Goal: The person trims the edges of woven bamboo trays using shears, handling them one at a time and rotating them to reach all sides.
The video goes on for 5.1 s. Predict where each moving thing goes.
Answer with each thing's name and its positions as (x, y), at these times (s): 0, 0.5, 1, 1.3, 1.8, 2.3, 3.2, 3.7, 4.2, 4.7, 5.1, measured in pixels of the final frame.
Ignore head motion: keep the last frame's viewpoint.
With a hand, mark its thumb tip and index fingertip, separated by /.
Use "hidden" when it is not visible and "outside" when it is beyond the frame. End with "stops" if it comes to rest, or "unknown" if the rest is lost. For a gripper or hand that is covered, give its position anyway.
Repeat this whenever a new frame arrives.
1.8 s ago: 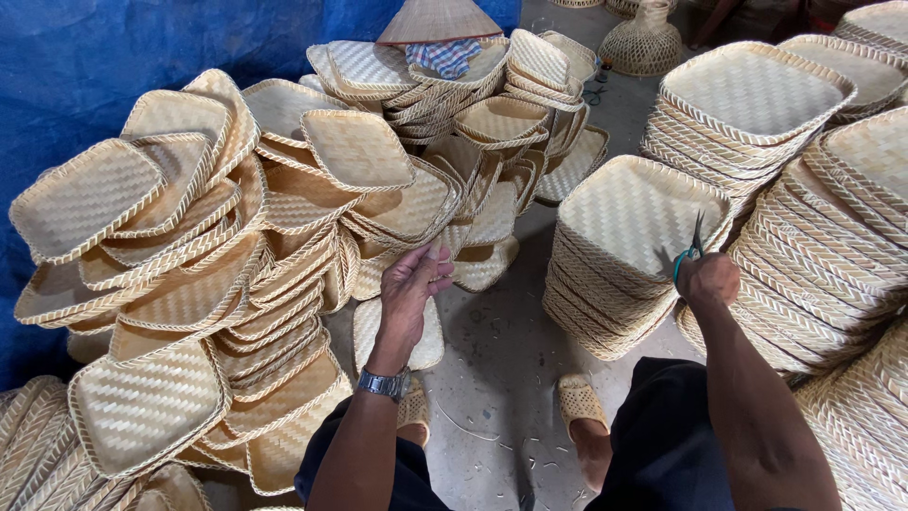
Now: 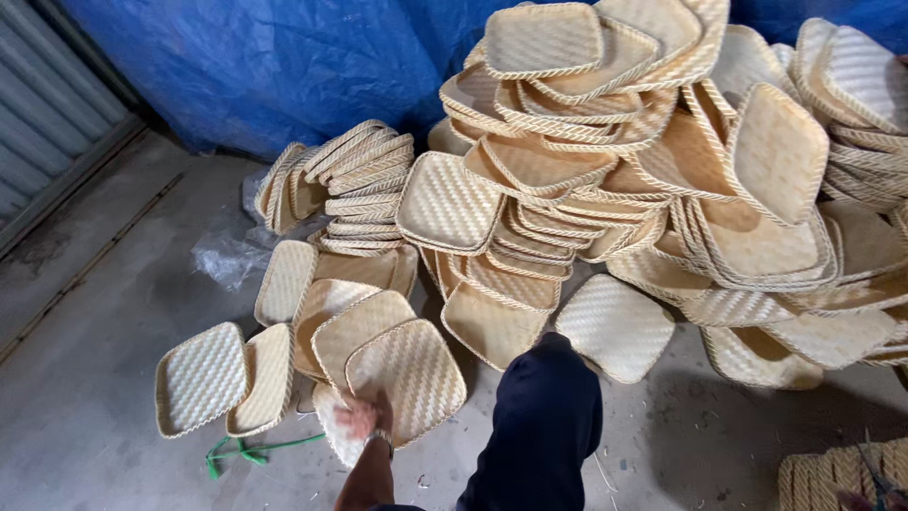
green-handled shears: (880, 485) (871, 484) (863, 482) (858, 481) outside outside outside (886, 388) (831, 391) (816, 383) outside
woven bamboo tray: (407, 380) (404, 386) (389, 323) (448, 258) (743, 223) (907, 262) (857, 353) (835, 399) (847, 410) (857, 405) (868, 378)
left hand: (386, 384)/(339, 388) (377, 417)/(369, 444) (383, 346)/(377, 342) (382, 271)/(379, 258) (606, 216)/(615, 208) (714, 244)/(740, 236) (777, 251)/(801, 244) (786, 290)/(810, 289) (782, 291)/(806, 286) (772, 283)/(801, 276) (738, 253)/(767, 248)

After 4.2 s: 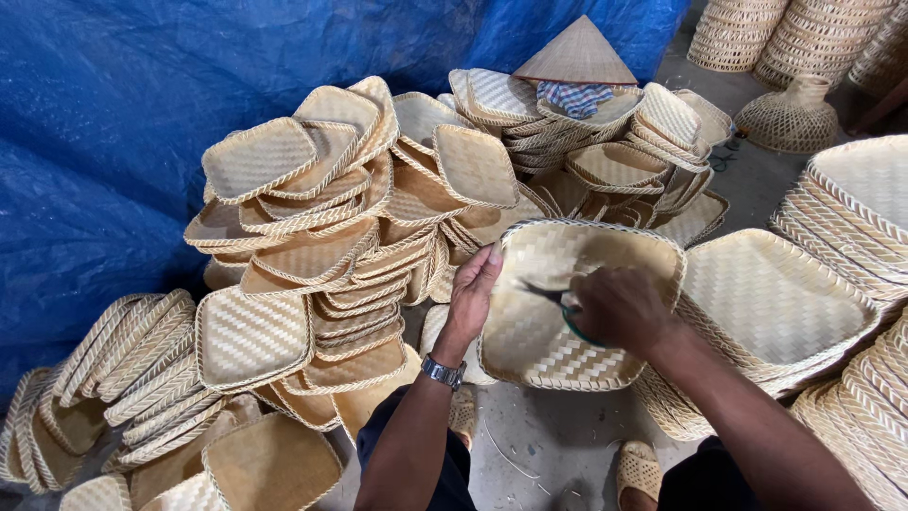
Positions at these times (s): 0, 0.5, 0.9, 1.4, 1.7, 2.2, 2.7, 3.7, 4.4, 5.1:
green-handled shears: (563, 299) (550, 301) (710, 246) (713, 270) (707, 279) (726, 274) (718, 293) (748, 275) (787, 224) (689, 272)
woven bamboo tray: (582, 304) (582, 298) (574, 278) (591, 296) (586, 302) (606, 279) (600, 308) (625, 280) (609, 225) (564, 218)
left hand: (496, 253)/(511, 240) (486, 252)/(502, 236) (458, 242)/(474, 228) (499, 252)/(479, 237) (496, 246)/(485, 242) (504, 270)/(497, 272) (499, 252)/(498, 224) (465, 256)/(419, 216) (522, 300)/(524, 277) (443, 252)/(451, 240)
right hand: (581, 291)/(594, 296) (561, 299)/(574, 303) (670, 241)/(703, 233) (676, 265)/(684, 274) (679, 276)/(681, 273) (698, 263)/(706, 281) (687, 288)/(696, 292) (719, 256)/(726, 274) (762, 205)/(742, 232) (658, 271)/(653, 267)

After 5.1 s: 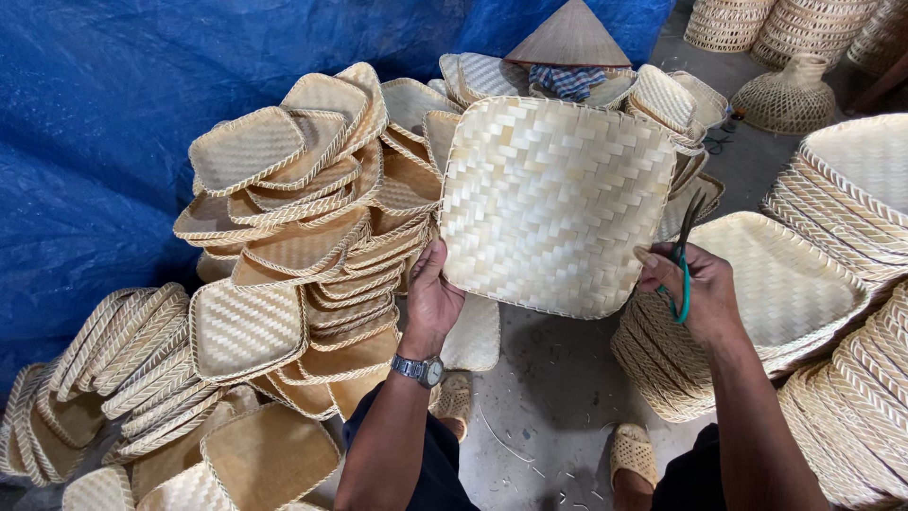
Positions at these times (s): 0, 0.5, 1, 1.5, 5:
green-handled shears: (681, 258) (673, 240) (681, 240) (734, 253) hidden
woven bamboo tray: (556, 207) (538, 196) (521, 171) (598, 219) hidden
woven bamboo tray: (270, 457) (270, 457) (270, 457) (270, 457) (235, 464)
left hand: (435, 244)/(443, 231) (421, 243)/(441, 225) (432, 239)/(438, 222) (541, 314)/(561, 298) outside
right hand: (650, 258)/(645, 255) (639, 239)/(639, 232) (650, 231)/(644, 236) (706, 242)/(710, 265) unknown

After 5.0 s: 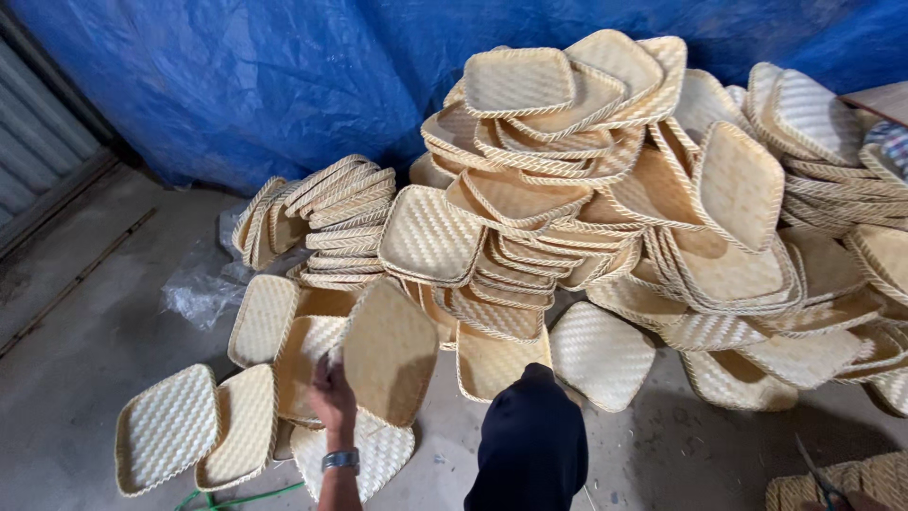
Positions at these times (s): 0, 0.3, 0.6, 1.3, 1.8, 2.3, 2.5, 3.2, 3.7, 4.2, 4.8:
green-handled shears: hidden (839, 479) outside outside outside outside outside (903, 408) (904, 403) outside outside
woven bamboo tray: (389, 351) (501, 232) (844, 254) outside outside outside outside (886, 414) (860, 410) outside outside
left hand: (340, 356)/(331, 350) (412, 270)/(402, 242) (614, 235)/(620, 205) (732, 266)/(731, 232) (720, 262)/(726, 244) (725, 283)/(723, 261) (743, 302)/(751, 286) (742, 343)/(778, 323) (739, 337)/(769, 319) (749, 340)/(793, 334) (780, 373)/(832, 365)

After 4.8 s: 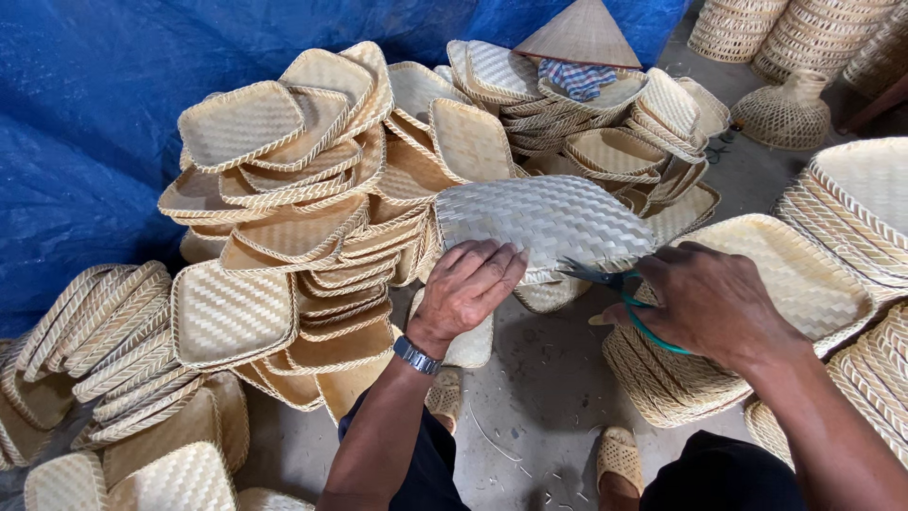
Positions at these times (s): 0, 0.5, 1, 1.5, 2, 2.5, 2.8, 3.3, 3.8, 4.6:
green-handled shears: (619, 285) (610, 288) (661, 261) (667, 276) (676, 228) (696, 241) (691, 266) (693, 265) (726, 281) (893, 316)
woven bamboo tray: (543, 226) (548, 230) (540, 215) (533, 200) (546, 192) (546, 259) (545, 233) (539, 209) (594, 228) (785, 265)
left hand: (506, 276)/(525, 253) (509, 275)/(526, 254) (465, 233)/(475, 220) (439, 231)/(430, 210) (459, 239)/(431, 197) (476, 245)/(467, 229) (432, 224)/(442, 218) (436, 226)/(446, 211) (582, 347)/(611, 330) (358, 350)/(340, 329)
right hand: (611, 317)/(652, 288) (606, 317)/(646, 287) (630, 289)/(660, 250) (647, 268)/(635, 267) (646, 225)/(648, 239) (680, 233)/(659, 253) (663, 265)/(656, 268) (664, 260)/(659, 269) (695, 266)/(690, 288) (859, 310)/(865, 328)

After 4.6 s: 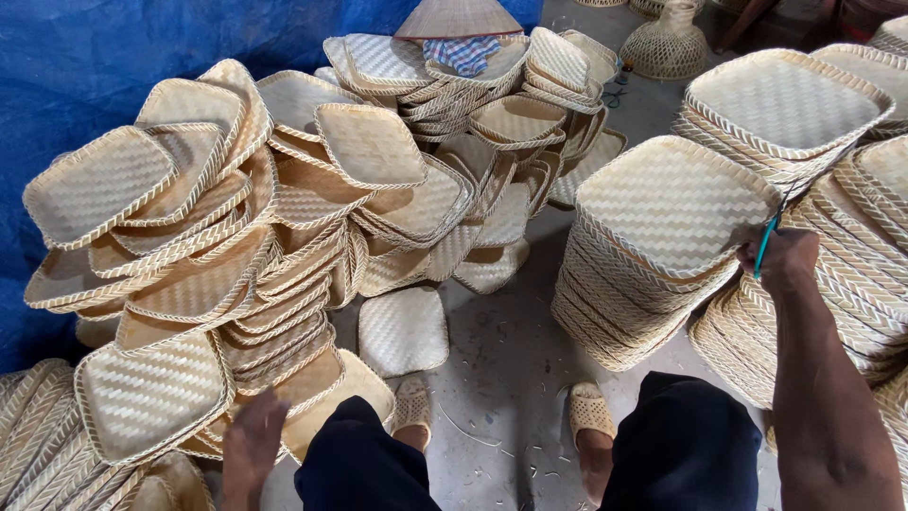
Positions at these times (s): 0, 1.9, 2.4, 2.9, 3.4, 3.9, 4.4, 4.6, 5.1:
green-handled shears: (770, 227) hidden hidden hidden (562, 273) (604, 213) (600, 235) (600, 232) (586, 253)
woven bamboo tray: (675, 204) hidden hidden hidden (714, 216) stops
woven bamboo tray: hidden outside outside outside (221, 286) (556, 260) (569, 253) (546, 257) (572, 351)
left hand: (291, 402)/(267, 385) outside outside outside (263, 347)/(251, 326) (371, 257)/(376, 237) (370, 261)/(368, 242) (476, 303)/(425, 245) (443, 284)/(439, 257)

